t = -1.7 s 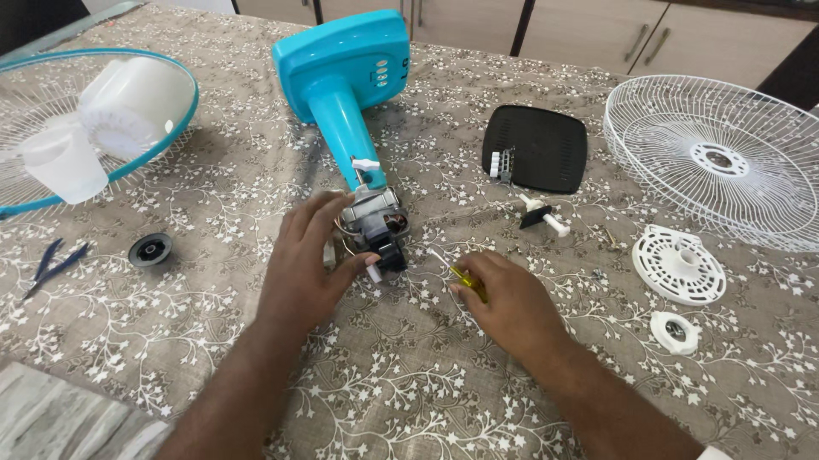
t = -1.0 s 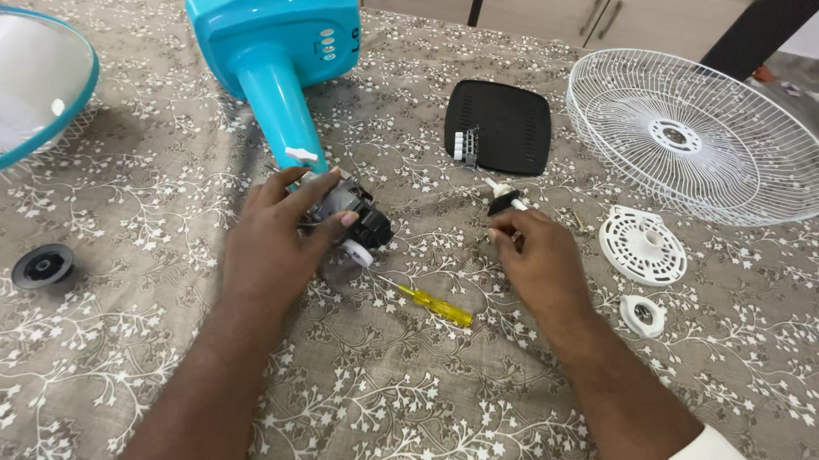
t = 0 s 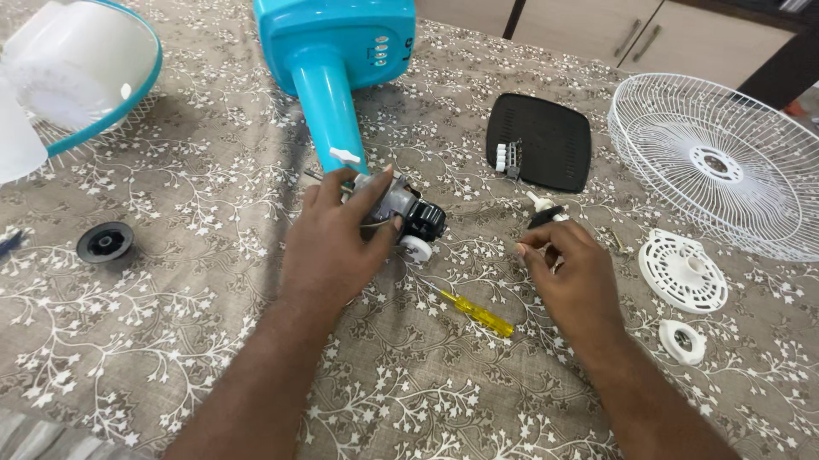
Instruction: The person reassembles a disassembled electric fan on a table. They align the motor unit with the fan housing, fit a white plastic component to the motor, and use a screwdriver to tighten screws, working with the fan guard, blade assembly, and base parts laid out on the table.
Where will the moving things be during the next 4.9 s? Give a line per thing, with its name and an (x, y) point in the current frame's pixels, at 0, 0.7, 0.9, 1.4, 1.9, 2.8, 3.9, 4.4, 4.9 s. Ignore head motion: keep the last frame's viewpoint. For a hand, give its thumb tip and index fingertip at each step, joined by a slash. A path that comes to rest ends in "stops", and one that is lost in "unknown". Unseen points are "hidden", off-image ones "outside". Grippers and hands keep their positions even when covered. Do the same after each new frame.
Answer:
yellow screwdriver: (470, 309) (470, 309) (470, 309) (470, 309) (470, 309) (488, 270) (472, 253) (475, 249) (470, 257)
small metal screw: (517, 247) (415, 226) (412, 227) (410, 222) hidden hidden hidden hidden hidden
right hand: (517, 253)/(520, 245) (421, 239)/(426, 224) (419, 237)/(424, 225) (419, 230)/(423, 217) (432, 246)/(437, 221) (491, 287)/(489, 267) (468, 273)/(463, 248) (471, 266)/(472, 252) (468, 275)/(473, 261)

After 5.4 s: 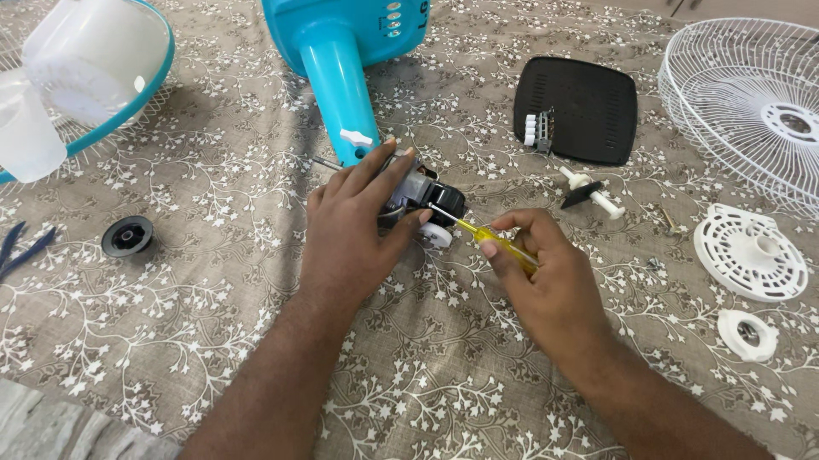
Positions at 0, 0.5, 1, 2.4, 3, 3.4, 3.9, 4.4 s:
yellow screwdriver: (491, 240) (492, 238) (485, 235) (487, 236) (483, 225) (486, 235) stops

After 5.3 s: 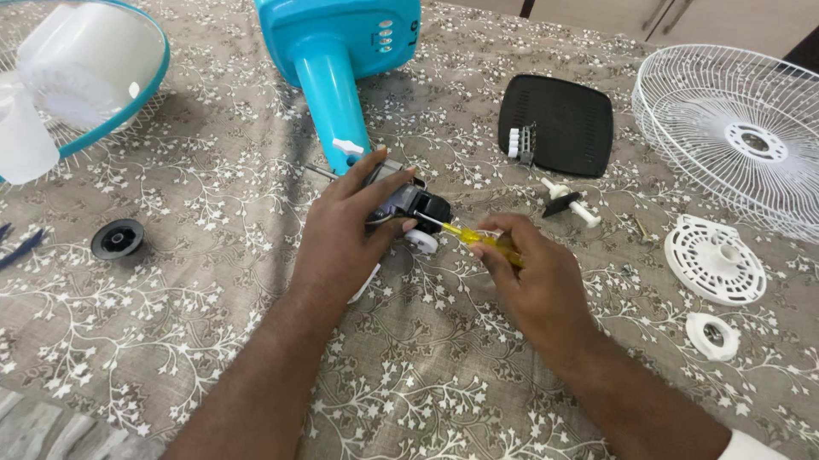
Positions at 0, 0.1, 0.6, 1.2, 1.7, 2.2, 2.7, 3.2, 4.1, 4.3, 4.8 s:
right hand: (480, 257)/(478, 236) (474, 261)/(488, 229) (478, 261)/(481, 233) (475, 256)/(485, 241) (471, 260)/(480, 244) (468, 256)/(484, 241) (473, 246)/(467, 251) (467, 249)/(466, 252) (464, 248)/(466, 237) (463, 245)/(466, 249) (454, 248)/(462, 232)

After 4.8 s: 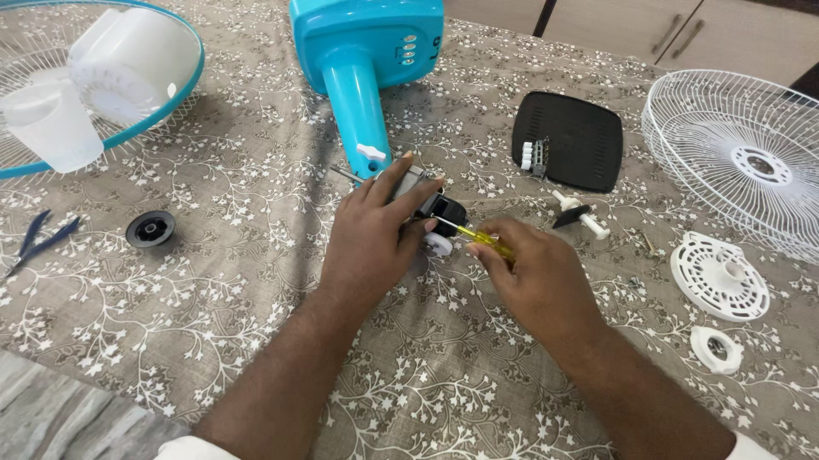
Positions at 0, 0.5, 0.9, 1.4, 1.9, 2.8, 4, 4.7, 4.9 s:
yellow screwdriver: (484, 239) (479, 236) (478, 241) (476, 242) (482, 248) (474, 244) (468, 244) stops
right hand: (470, 252)/(476, 238) (474, 247)/(472, 239) (464, 248)/(470, 230) (467, 249)/(466, 249) (463, 257)/(471, 245) (463, 249)/(457, 241) (462, 250)/(455, 244) (466, 254)/(459, 253) (464, 244)/(451, 247)

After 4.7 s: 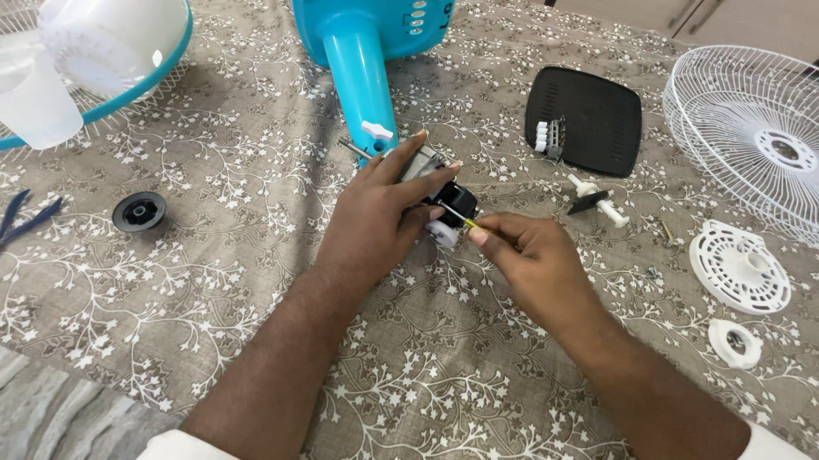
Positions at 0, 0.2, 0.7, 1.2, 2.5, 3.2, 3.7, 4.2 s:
grey fan motor with black gearbox: (433, 183) (434, 183) (429, 184) (432, 185) (429, 187) (418, 190) (411, 193) (411, 194)
yellow screwdriver: (479, 227) (478, 227) (474, 230) (474, 229) (522, 220) (489, 240) (472, 251) (499, 247)
turquoise fan stand: (362, 37) (362, 37) (362, 37) (362, 37) (362, 37) (376, 43) stops
left hand: (438, 214)/(457, 166) (437, 213)/(456, 167) (438, 212)/(453, 167) (438, 215)/(460, 177) (433, 215)/(399, 131) (407, 203)/(403, 136) (392, 195)/(401, 145) (397, 187)/(398, 146)
right hand: (479, 240)/(470, 238) (477, 230)/(462, 232) (476, 242)/(468, 239) (474, 236)/(466, 231) (489, 229)/(486, 210) (455, 258)/(449, 227) (445, 262)/(435, 227) (477, 255)/(480, 237)

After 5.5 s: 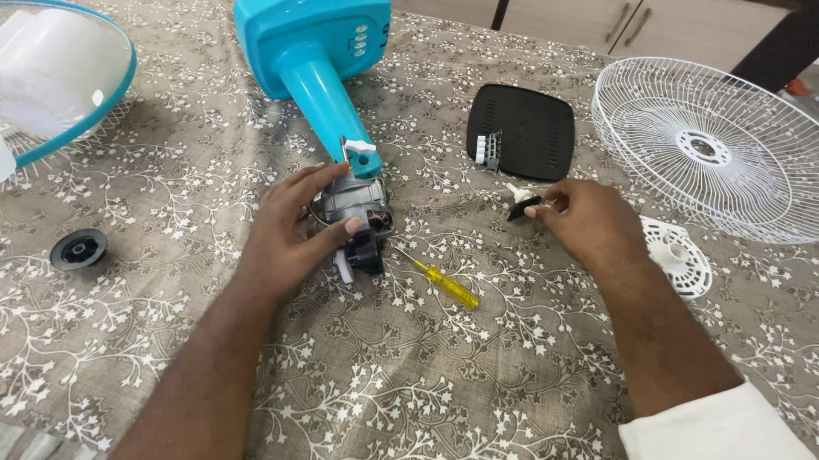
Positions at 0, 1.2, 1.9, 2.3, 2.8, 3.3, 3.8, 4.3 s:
white oscillation knob shaft with black cover: (529, 204) (413, 243) (393, 249) (394, 253) (388, 248) (389, 250) (398, 242) (392, 246)
right hand: (525, 214)/(552, 203) (435, 241)/(426, 231) (398, 255)/(393, 243) (400, 259)/(397, 247) (389, 262)/(391, 244) (388, 264)/(386, 242) (405, 256)/(401, 244) (392, 259)/(393, 249)

